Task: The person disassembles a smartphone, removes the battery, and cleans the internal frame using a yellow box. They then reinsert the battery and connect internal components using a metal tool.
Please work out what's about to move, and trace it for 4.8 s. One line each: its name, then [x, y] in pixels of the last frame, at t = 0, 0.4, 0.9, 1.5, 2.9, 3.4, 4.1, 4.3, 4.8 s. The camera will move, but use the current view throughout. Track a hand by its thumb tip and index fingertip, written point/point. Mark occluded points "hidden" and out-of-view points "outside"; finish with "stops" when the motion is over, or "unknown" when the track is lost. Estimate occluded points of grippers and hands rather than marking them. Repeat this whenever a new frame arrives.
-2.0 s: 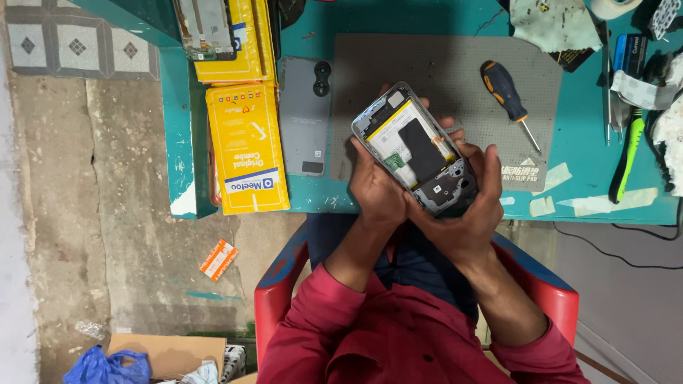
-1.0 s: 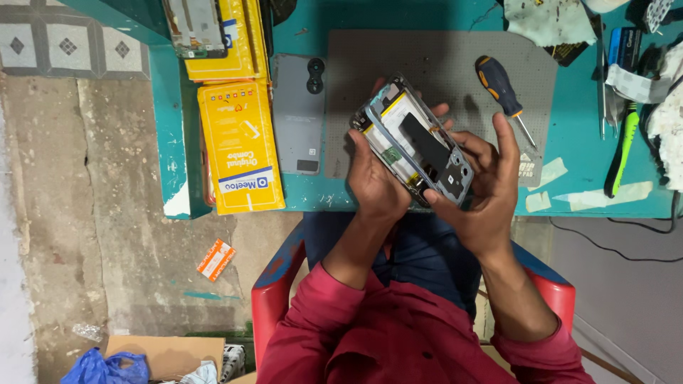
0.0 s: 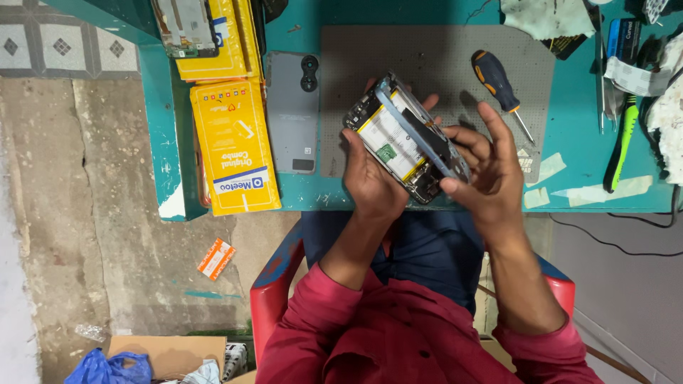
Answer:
grey phone mid-frame: [423, 130] [440, 120] [460, 106] [430, 127] [409, 149] [413, 150] [414, 150] [413, 150] [406, 148]
left hand: [339, 132]/[376, 81] [344, 126]/[383, 86] [341, 125]/[382, 83] [334, 125]/[372, 80] [342, 108]/[409, 91] [351, 105]/[413, 95] [347, 104]/[414, 87] [347, 107]/[403, 81] [341, 110]/[399, 90]
right hand: [439, 184]/[484, 104] [477, 162]/[476, 104] [519, 138]/[472, 103] [461, 180]/[489, 97] [417, 89]/[405, 76] [418, 91]/[412, 76] [431, 77]/[419, 65] [423, 79]/[423, 69] [433, 79]/[434, 71]

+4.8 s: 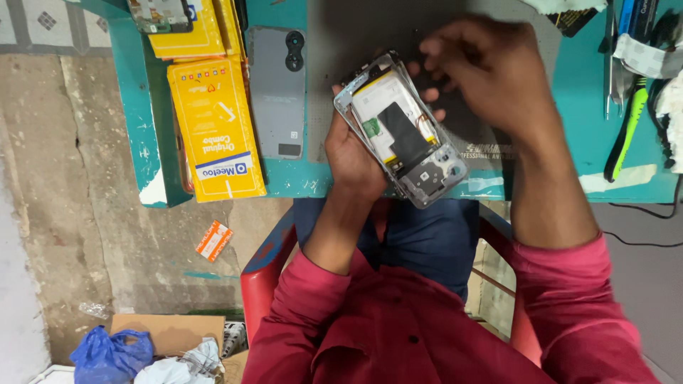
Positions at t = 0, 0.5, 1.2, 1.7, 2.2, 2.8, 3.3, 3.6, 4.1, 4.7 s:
smartphone body with exposed battery: [393, 124] [392, 117] [394, 123] [392, 128] [391, 131] [386, 129] [392, 118] [395, 114] [393, 112] [387, 102]
grey phone mid-frame: [401, 131] [398, 118] [397, 122] [397, 128] [400, 134] [392, 132] [396, 120] [398, 116] [400, 111] [397, 96]
left hand: [332, 89]/[395, 68] [329, 93]/[380, 61] [317, 107]/[385, 66] [316, 119]/[378, 64] [323, 132]/[389, 68] [317, 122]/[384, 65] [330, 99]/[399, 68] [330, 94]/[400, 64] [330, 92]/[384, 53] [330, 83]/[386, 47]
right hand: [432, 56]/[433, 46] [406, 199]/[478, 128] [425, 186]/[455, 140] [439, 183]/[454, 149] [445, 186]/[454, 156] [441, 186]/[447, 148] [454, 164]/[449, 140] [456, 159]/[451, 139] [460, 148]/[456, 131] [457, 112]/[453, 107]

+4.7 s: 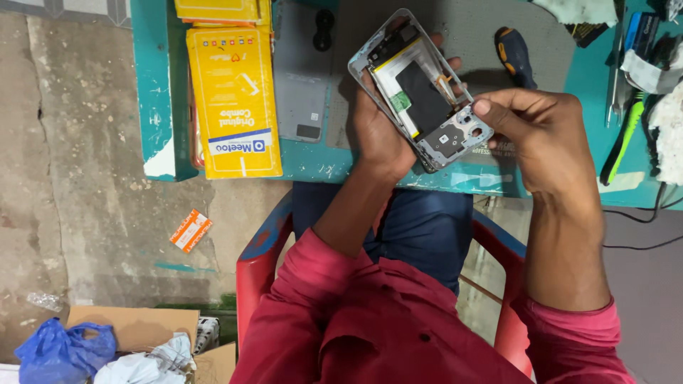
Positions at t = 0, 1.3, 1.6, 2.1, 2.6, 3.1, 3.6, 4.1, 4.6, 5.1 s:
smartphone body with exposed battery: [414, 94] [329, 119] [323, 127] [351, 90] [359, 67] [366, 39] stops
grey phone mid-frame: [422, 90] [463, 79] [462, 86] [486, 83] [488, 102] [502, 100] [498, 102] [496, 100] [498, 99] [502, 101]
left hand: [357, 72]/[414, 42] [253, 111]/[293, 58] [246, 120]/[286, 67] [300, 53]/[328, 41] [342, 37]/outside [400, 59]/[396, 46] [418, 79]/[424, 66] [421, 72]/[425, 64] [419, 90]/[427, 62] [418, 90]/[427, 64]
right hand: [479, 108]/[475, 104] [500, 126]/[498, 116] [489, 126]/[488, 118] [511, 128]/[511, 118] [518, 132]/[517, 126] [532, 130]/[532, 129] [524, 135]/[522, 130] [520, 134]/[519, 127] [519, 132]/[522, 126] [526, 129]/[529, 131]

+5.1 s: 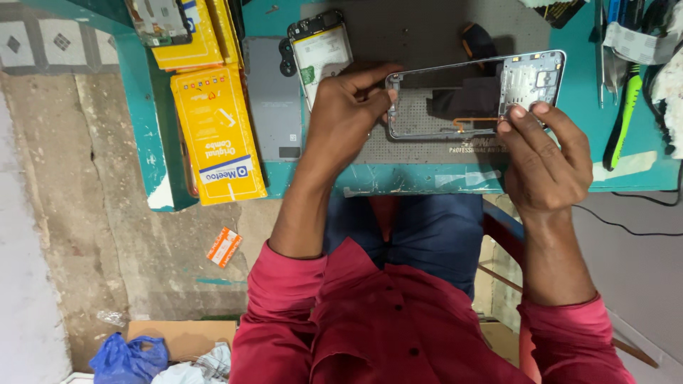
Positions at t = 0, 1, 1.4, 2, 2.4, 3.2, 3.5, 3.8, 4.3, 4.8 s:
grey phone mid-frame: [476, 97] [464, 100] [465, 101] [466, 98] [474, 91] [373, 35] [349, 41] [361, 50] [372, 61] [368, 58]
left hand: [391, 95]/[399, 69] [381, 83]/[395, 69] [376, 87]/[393, 68] [381, 81]/[392, 65] [394, 88]/[392, 49] [398, 119]/[404, 58] [363, 123]/[384, 90] [373, 134]/[393, 103] [388, 146]/[396, 103] [382, 139]/[395, 67]
right hand: [505, 123]/[506, 125] [498, 129]/[492, 125] [499, 128]/[490, 125] [500, 123]/[493, 124] [507, 116]/[503, 118] [480, 86]/[494, 71] [422, 116]/[433, 96] [417, 118]/[422, 104] [413, 115]/[421, 106] [405, 108]/[422, 103]

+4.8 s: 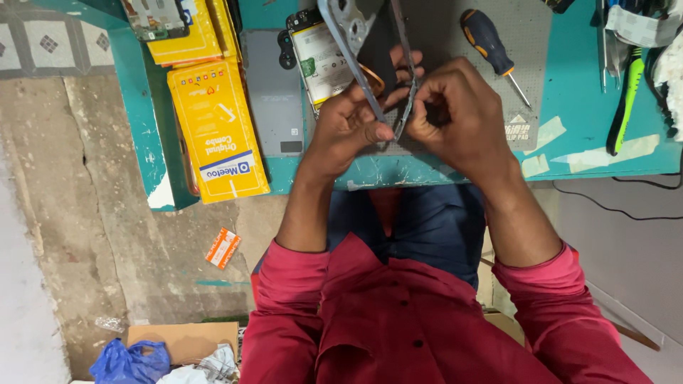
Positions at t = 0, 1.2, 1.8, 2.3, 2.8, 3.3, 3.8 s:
grey phone mid-frame: [372, 51] [317, 43] [324, 45] [342, 46] [348, 42] [313, 41] [316, 42]
left hand: [390, 133]/[399, 60] [350, 117]/[353, 43] [360, 125]/[362, 49] [379, 128]/[379, 72] [377, 129]/[371, 55] [355, 118]/[354, 47] [356, 118]/[358, 54]
right hand: [410, 102]/[428, 96] [419, 33]/[422, 29] [393, 78]/[396, 65] [393, 77]/[405, 65] [402, 67]/[412, 55] [432, 34]/[429, 32] [413, 65]/[405, 51]

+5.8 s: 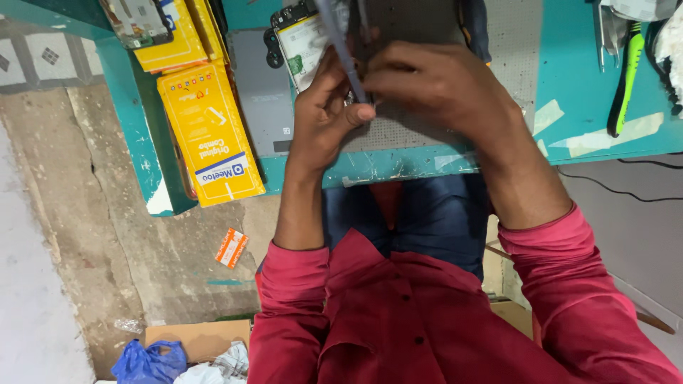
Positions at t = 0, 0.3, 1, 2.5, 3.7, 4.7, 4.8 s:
grey phone mid-frame: [346, 34] [328, 32] [321, 38] [291, 43] [305, 37] outside outside
left hand: [370, 115]/[359, 47] [362, 113]/[354, 48] [355, 112]/[355, 48] [330, 112]/[333, 63] [330, 116]/[341, 41] [432, 91]/[373, 3] [447, 108]/[379, 4]
right hand: [385, 102]/[371, 83] [378, 102]/[378, 82] [377, 94]/[388, 85] [420, 27]/[419, 15] [411, 40]/[417, 5] [436, 63]/outside [439, 69]/outside

